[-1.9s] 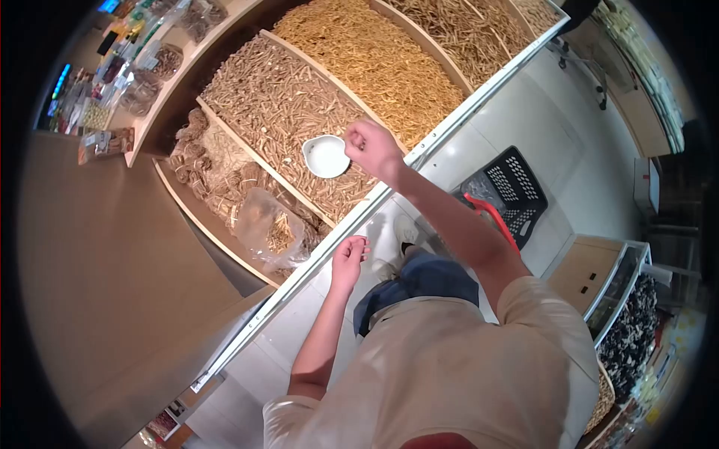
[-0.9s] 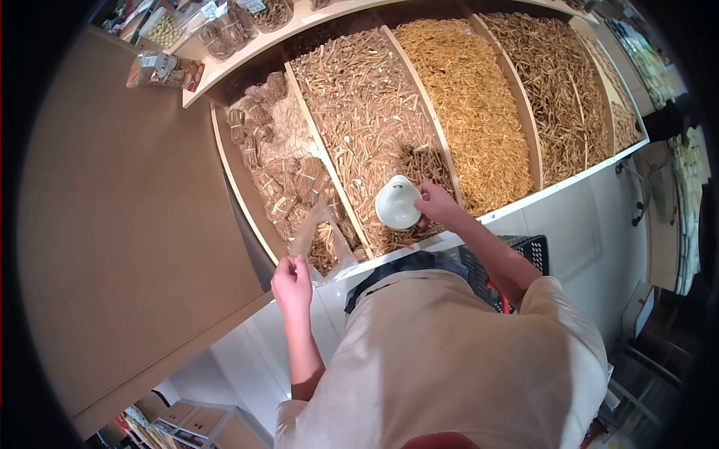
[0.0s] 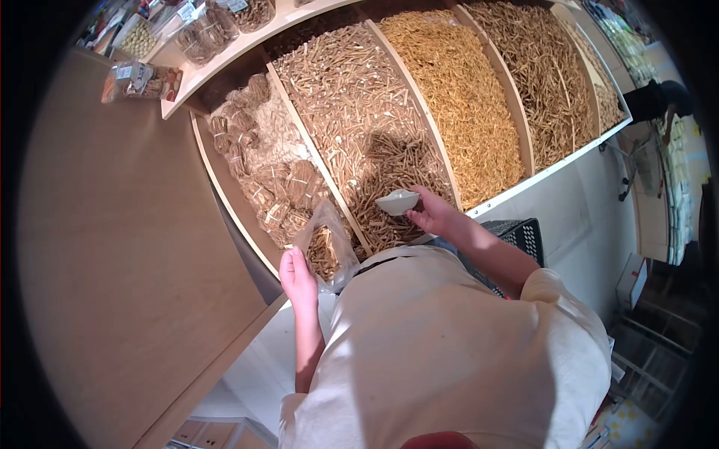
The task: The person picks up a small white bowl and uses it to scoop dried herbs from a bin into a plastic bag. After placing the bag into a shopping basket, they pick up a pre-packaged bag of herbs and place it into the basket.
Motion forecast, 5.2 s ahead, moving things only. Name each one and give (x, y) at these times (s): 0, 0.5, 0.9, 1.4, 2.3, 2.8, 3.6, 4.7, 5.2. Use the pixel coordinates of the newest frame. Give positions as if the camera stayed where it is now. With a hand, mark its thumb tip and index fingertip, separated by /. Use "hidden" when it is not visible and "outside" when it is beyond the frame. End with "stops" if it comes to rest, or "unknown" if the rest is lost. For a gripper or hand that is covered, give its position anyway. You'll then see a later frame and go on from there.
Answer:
small white bowl: (398, 202) (398, 200) (385, 168) (375, 138) (330, 221) (377, 159) (380, 133) (386, 135) (377, 123)
clear plastic bag of dried roots: (326, 247) (328, 246) (324, 247) (324, 245) (316, 258) (320, 248) stops
left hand: (294, 249)/(304, 262) (285, 251)/(296, 263) (285, 246)/(295, 260) (283, 245)/(294, 257) (276, 246)/(288, 255) (272, 254)/(283, 263) (272, 244)/(284, 253) (277, 245)/(287, 253) (279, 245)/(290, 254)
right hand: (413, 188)/(405, 198) (413, 185)/(400, 193) (397, 152)/(393, 166) (379, 136)/(387, 133) (338, 209)/(341, 205) (388, 150)/(393, 152) (397, 116)/(385, 130) (405, 120)/(395, 132) (386, 102)/(386, 114)

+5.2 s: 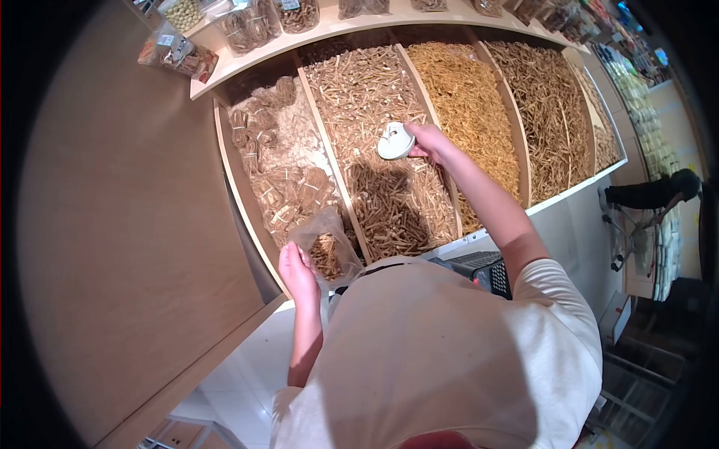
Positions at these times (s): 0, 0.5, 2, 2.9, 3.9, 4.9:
small white bowl: (395, 141) (396, 150) (388, 148) (386, 138) (319, 250) (394, 139)
clear plastic bag of dried roots: (326, 250) (325, 248) (319, 249) (321, 250) (317, 266) (318, 258)
left hand: (290, 243)/(300, 252) (287, 242)/(296, 253) (279, 240)/(288, 251) (282, 243)/(292, 255) (280, 251)/(291, 260) (279, 251)/(288, 261)
right hand: (406, 124)/(403, 135) (410, 140)/(404, 146) (408, 137)/(391, 151) (401, 127)/(395, 132) (331, 259)/(331, 237) (414, 125)/(406, 139)

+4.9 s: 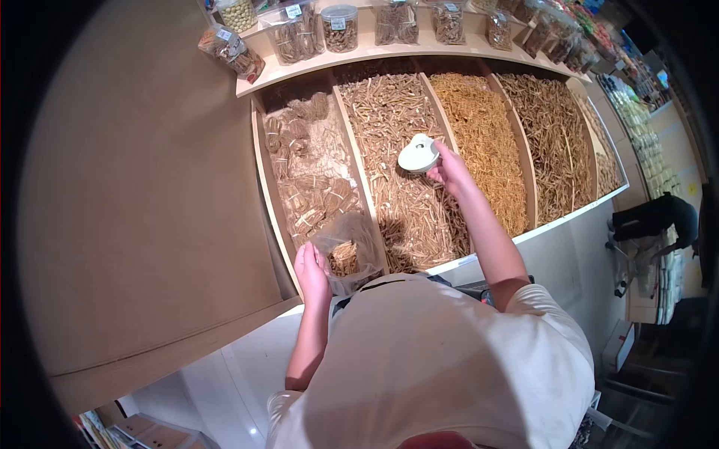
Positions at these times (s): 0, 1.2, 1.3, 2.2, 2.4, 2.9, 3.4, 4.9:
small white bowl: (418, 154) (408, 148) (407, 149) (362, 226) (342, 236) (413, 176) (424, 182) (424, 182)
clear plastic bag of dried roots: (344, 254) (346, 237) (346, 237) (332, 247) (336, 254) (341, 256) (345, 258) (450, 314)
left hand: (307, 243)/(314, 253) (308, 233)/(315, 246) (309, 234)/(315, 246) (308, 236)/(315, 248) (306, 240)/(314, 252) (304, 248)/(312, 259) (306, 247)/(315, 258) (448, 270)/(441, 278)
right hand: (436, 142)/(428, 154) (418, 133)/(415, 145) (419, 136)/(415, 146) (373, 206)/(367, 210) (354, 241)/(352, 225) (428, 175)/(426, 171) (405, 225)/(407, 213) (433, 260)/(424, 269)

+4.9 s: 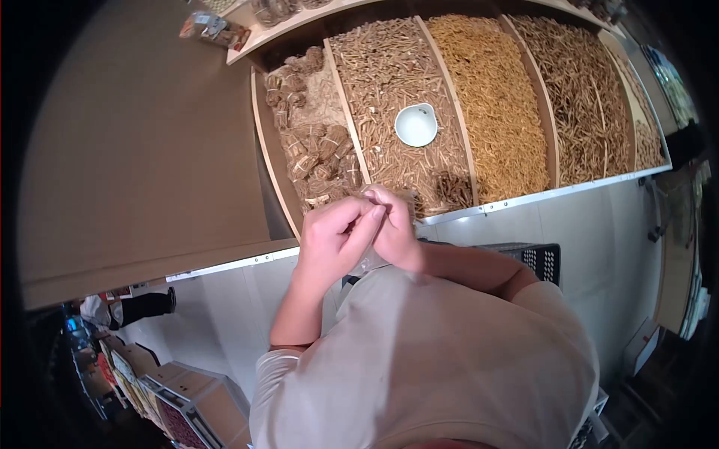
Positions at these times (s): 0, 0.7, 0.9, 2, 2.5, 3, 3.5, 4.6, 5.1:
clear plastic bag of dried roots: (365, 260) (435, 290) (450, 321) (530, 304) (527, 278) (512, 266) (518, 259) stops
black shopping basket with red handle: (530, 262) (530, 262) (530, 262) (530, 262) (548, 286) (520, 281) (554, 274) (521, 331) (526, 349)
left hand: (375, 211)/(369, 219) (428, 306)/(437, 286) (459, 335)/(468, 322) (545, 324)/(558, 309) (515, 329)/(511, 313) (512, 325)/(509, 311) (512, 329)/(507, 314) (418, 259)/(418, 260) (409, 125)/(403, 107)
right hand: (364, 200)/(359, 209) (410, 281)/(405, 284) (457, 308)/(456, 311) (547, 325)/(552, 320) (540, 294)/(541, 293) (530, 275)/(528, 276) (519, 294)/(514, 296) (500, 317)/(504, 318) (502, 319)/(505, 319)

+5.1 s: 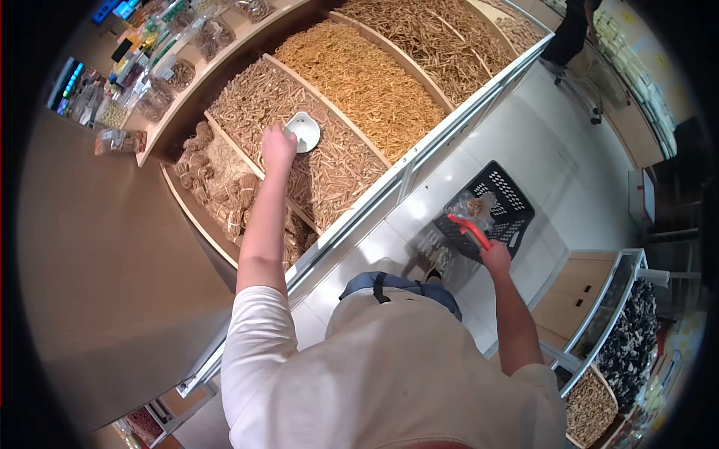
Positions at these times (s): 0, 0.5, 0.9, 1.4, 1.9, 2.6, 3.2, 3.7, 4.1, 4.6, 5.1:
black shopping basket with red handle: (486, 213) (496, 209) (496, 204) (504, 199) (525, 193) (534, 192) (530, 189) (531, 168) (529, 145) (516, 131) (529, 120)
left hand: (291, 135)/(279, 124) (290, 127)/(284, 125) (287, 127)/(284, 129) (307, 124)/(303, 126) (441, 202)/(438, 203) (471, 215)/(466, 211) (461, 232)/(453, 229) (436, 238)/(428, 234) (443, 187)/(439, 185) (423, 102)/(423, 101) (434, 90)/(434, 93)
right hand: (485, 248)/(488, 246) (482, 249)/(488, 248) (486, 246)/(490, 240) (493, 232)/(498, 231) (499, 220)/(503, 222) (501, 237)/(500, 237) (499, 246)/(499, 244) (507, 222)/(510, 219) (522, 186)/(525, 185) (531, 165)/(535, 165) (536, 157)/(537, 157)

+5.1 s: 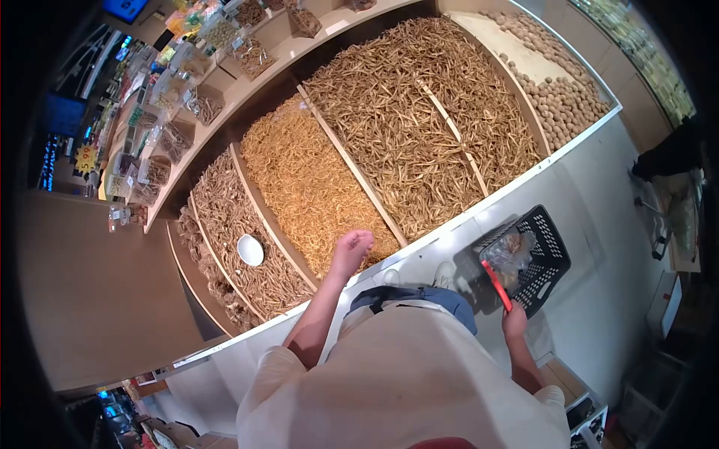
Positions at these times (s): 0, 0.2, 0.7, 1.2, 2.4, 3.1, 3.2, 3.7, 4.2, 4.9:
black shopping basket with red handle: (521, 262) (526, 261) (522, 259) (517, 252) (518, 252) (527, 237) stops
labeled zip bag of yellow herbs: (252, 56) (252, 56) (252, 56) (247, 54) (397, 189) (407, 210) (400, 198) (351, 207) (395, 199) (400, 186)
left hand: (369, 237)/(372, 236) (363, 220)/(364, 217) (272, 84)/(254, 86) (256, 53)/(236, 72) (382, 183)/(400, 183) (397, 221)/(389, 213) (387, 226)/(377, 217) (346, 209)/(374, 190) (380, 210)/(391, 198) (401, 231)/(387, 202)
right hand: (507, 308)/(510, 306) (510, 306)/(512, 305) (512, 304)/(515, 302) (510, 300)/(513, 302) (507, 303)/(512, 302) (414, 205)/(405, 206) (404, 199)/(400, 198) (397, 226)/(388, 206) (398, 201)/(398, 186) (395, 197)/(397, 178)

